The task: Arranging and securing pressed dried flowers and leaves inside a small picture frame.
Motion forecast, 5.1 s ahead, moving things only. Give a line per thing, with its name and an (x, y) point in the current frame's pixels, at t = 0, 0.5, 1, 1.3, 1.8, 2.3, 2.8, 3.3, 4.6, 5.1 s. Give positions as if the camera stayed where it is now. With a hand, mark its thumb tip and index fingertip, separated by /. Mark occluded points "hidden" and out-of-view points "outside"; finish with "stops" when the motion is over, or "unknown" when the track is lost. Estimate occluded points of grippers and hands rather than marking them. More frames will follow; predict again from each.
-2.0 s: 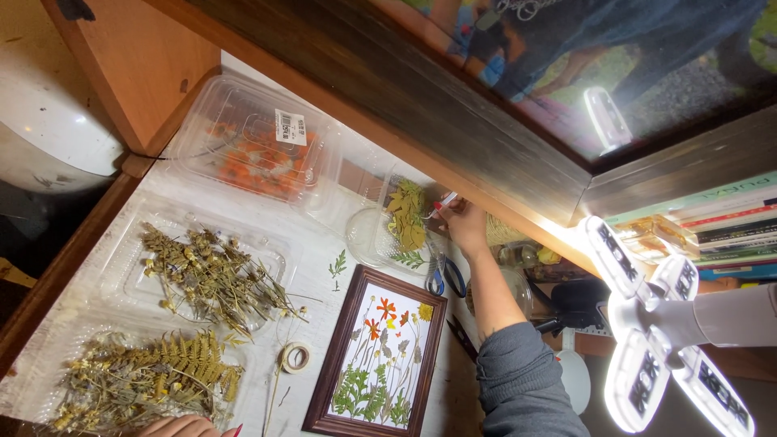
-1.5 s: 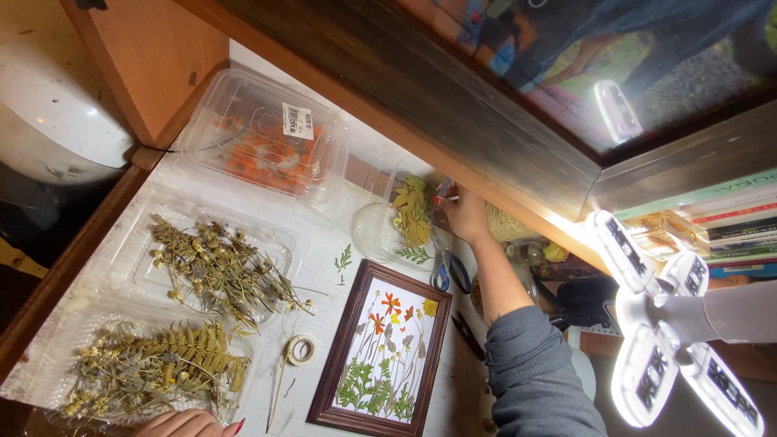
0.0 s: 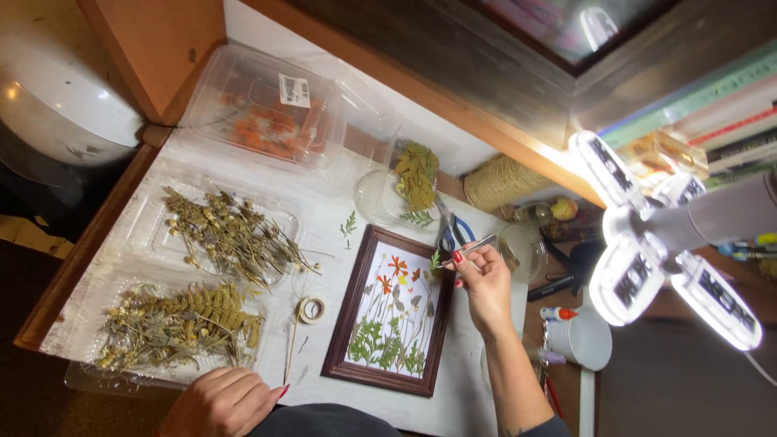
dark metal tweezers: (469, 249) (470, 310) (467, 341) (459, 336) (444, 336) (439, 332) (447, 321) (452, 179) (435, 319) (429, 317)
green pressed leaf sprig: (436, 259) (428, 321) (419, 347) (417, 344) (409, 341) (405, 338) (412, 325) (419, 193) hidden hidden
left hand: (277, 394)/(258, 401) (330, 412)/(316, 421) outside/(337, 432) (349, 427)/(372, 407) (352, 427)/(373, 399) (352, 424)/(374, 397) (350, 425)/(372, 397) stops
right hand: (458, 256)/(463, 248) (459, 314)/(465, 307) (456, 343)/(463, 337) (445, 337)/(453, 332) (431, 337)/(437, 331) (428, 335)/(433, 330) (437, 322)/(443, 316) (443, 183)/(451, 176) (424, 327)/(431, 317) (419, 325)/(426, 314)

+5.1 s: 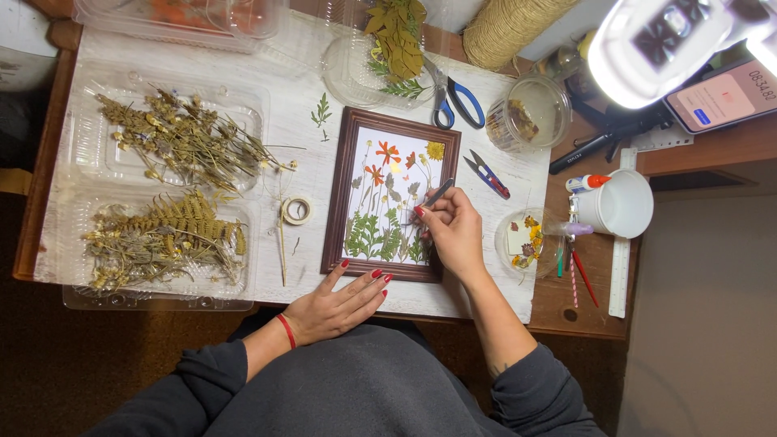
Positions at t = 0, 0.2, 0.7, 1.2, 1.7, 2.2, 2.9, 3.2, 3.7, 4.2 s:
dark metal tweezers: (431, 200) (432, 200) (428, 201) (431, 196) (429, 196) (466, 195) (478, 266) (476, 262) (474, 258) (467, 255)
left hand: (368, 317)/(382, 293) (367, 318)/(382, 292) (367, 316)/(383, 291) (367, 317)/(383, 291) (368, 317)/(382, 292) (369, 317)/(383, 292) (362, 317)/(377, 308) (365, 321)/(383, 319) (377, 326)/(394, 315) (380, 322)/(394, 311)
right hand: (421, 210)/(428, 197) (424, 210)/(429, 199) (418, 210)/(425, 198) (421, 205)/(428, 193) (419, 206)/(426, 194) (452, 197)/(461, 189) (473, 266)/(473, 261) (472, 266)/(477, 260) (472, 265)/(474, 260) (466, 264)/(468, 258)

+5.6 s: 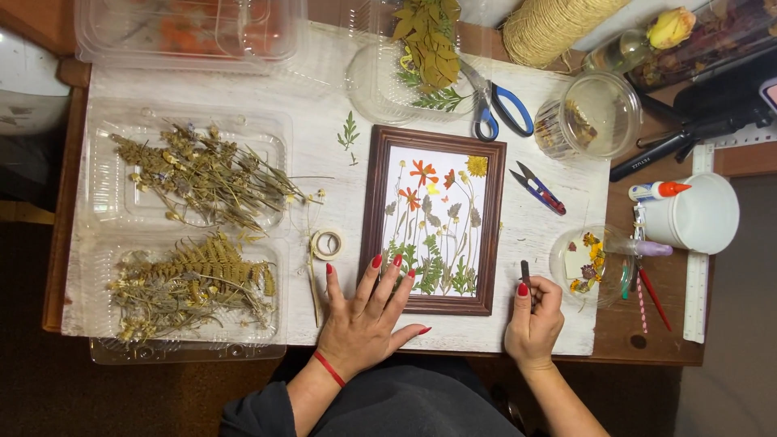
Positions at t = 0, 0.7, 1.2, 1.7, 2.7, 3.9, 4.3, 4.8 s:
dark metal tweezers: (526, 277) (525, 250) (499, 258) (499, 260) (524, 285) (523, 290) stops
left hand: (425, 333)/(410, 275) (419, 323)/(410, 291) (417, 325)/(408, 292) (418, 324)/(406, 291) (411, 339)/(403, 340) (398, 343)/(390, 352) (411, 342)/(392, 345) (413, 344)/(383, 346)
right hand: (522, 286)/(528, 282) (521, 257)/(521, 256) (507, 252)/(503, 254) (505, 256)/(502, 257) (532, 276)/(528, 276) (529, 287)/(524, 286) (528, 285)/(519, 285) (532, 286)/(520, 291)

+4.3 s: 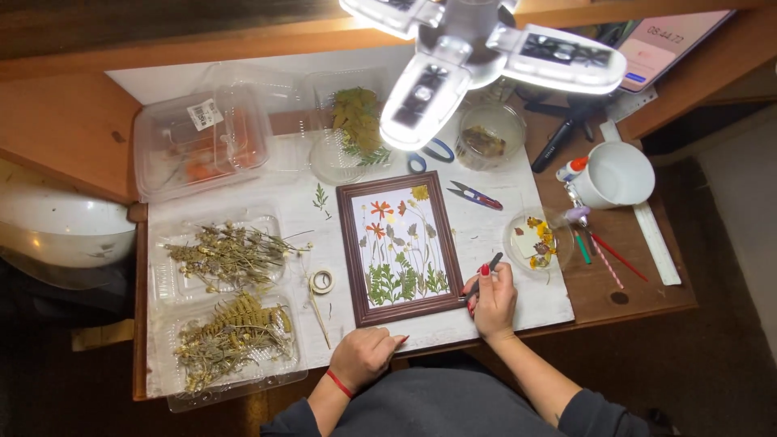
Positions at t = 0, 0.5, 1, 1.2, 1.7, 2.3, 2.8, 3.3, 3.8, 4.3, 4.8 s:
dark metal tweezers: (482, 276) (484, 276) (482, 272) (465, 258) (388, 258) stops
left hand: (402, 341)/(388, 348) (409, 346)/(385, 354) (409, 346)/(384, 355) (410, 346)/(385, 356) (411, 347)/(384, 355) (409, 346)/(384, 355) (409, 345)/(384, 354) (409, 345)/(385, 353) (409, 344)/(386, 352) (409, 343)/(386, 351) (403, 335)/(394, 317)
right hand: (486, 269)/(483, 273) (488, 267)/(484, 277) (485, 264)/(484, 271) (457, 262)/(460, 255) (386, 273)/(390, 269) stops

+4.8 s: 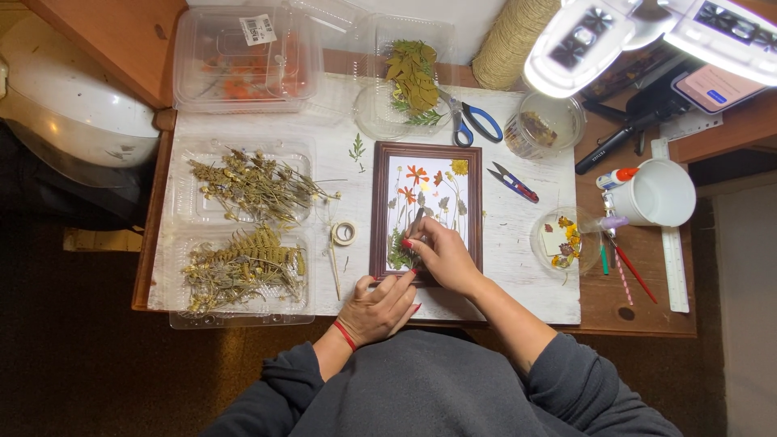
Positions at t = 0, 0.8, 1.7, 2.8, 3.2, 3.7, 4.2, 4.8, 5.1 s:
dark metal tweezers: (414, 227) (411, 226) (414, 222) (514, 223) (519, 226) (513, 225) (512, 226) (511, 226) (526, 224)
small green pressed leaf piece: hidden hidden hidden (477, 239) (481, 244) (477, 246) (476, 248) (477, 248) (499, 247)
left hand: (414, 305)/(410, 286) (414, 305)/(408, 281) (413, 305)/(407, 282) (419, 326)/(411, 319) stops
right hand: (409, 243)/(410, 238) (406, 243)/(409, 240) (405, 239)/(406, 235) (504, 232)/(505, 227) (507, 233)/(509, 228) (502, 234)/(503, 228) (499, 236)/(500, 230) (500, 235)/(501, 230) (516, 233)/(520, 228)

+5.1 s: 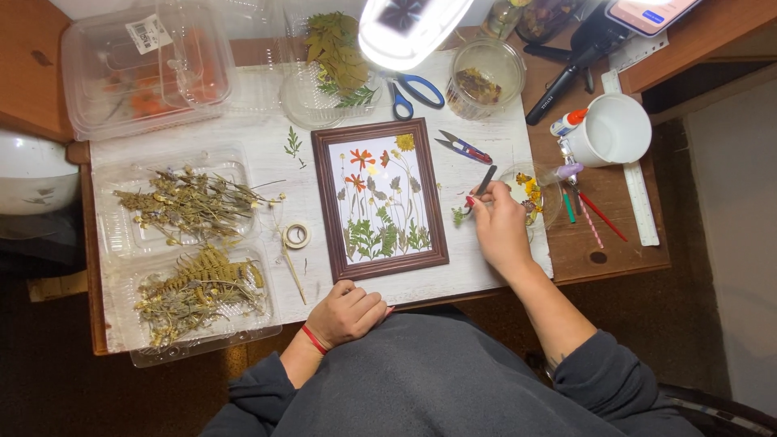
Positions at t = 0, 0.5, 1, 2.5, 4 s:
dark metal tweezers: (481, 188) (471, 190) (388, 191) (346, 192) (338, 214)
left hand: (388, 310)/(381, 306) (382, 305)/(375, 301) (375, 295)/(364, 277) (378, 296)/(366, 276) (381, 301)/(366, 283)
right hand: (473, 199)/(476, 193) (467, 204)/(472, 195) (385, 206)/(390, 199) (351, 208)/(354, 204) (347, 226)/(348, 219)

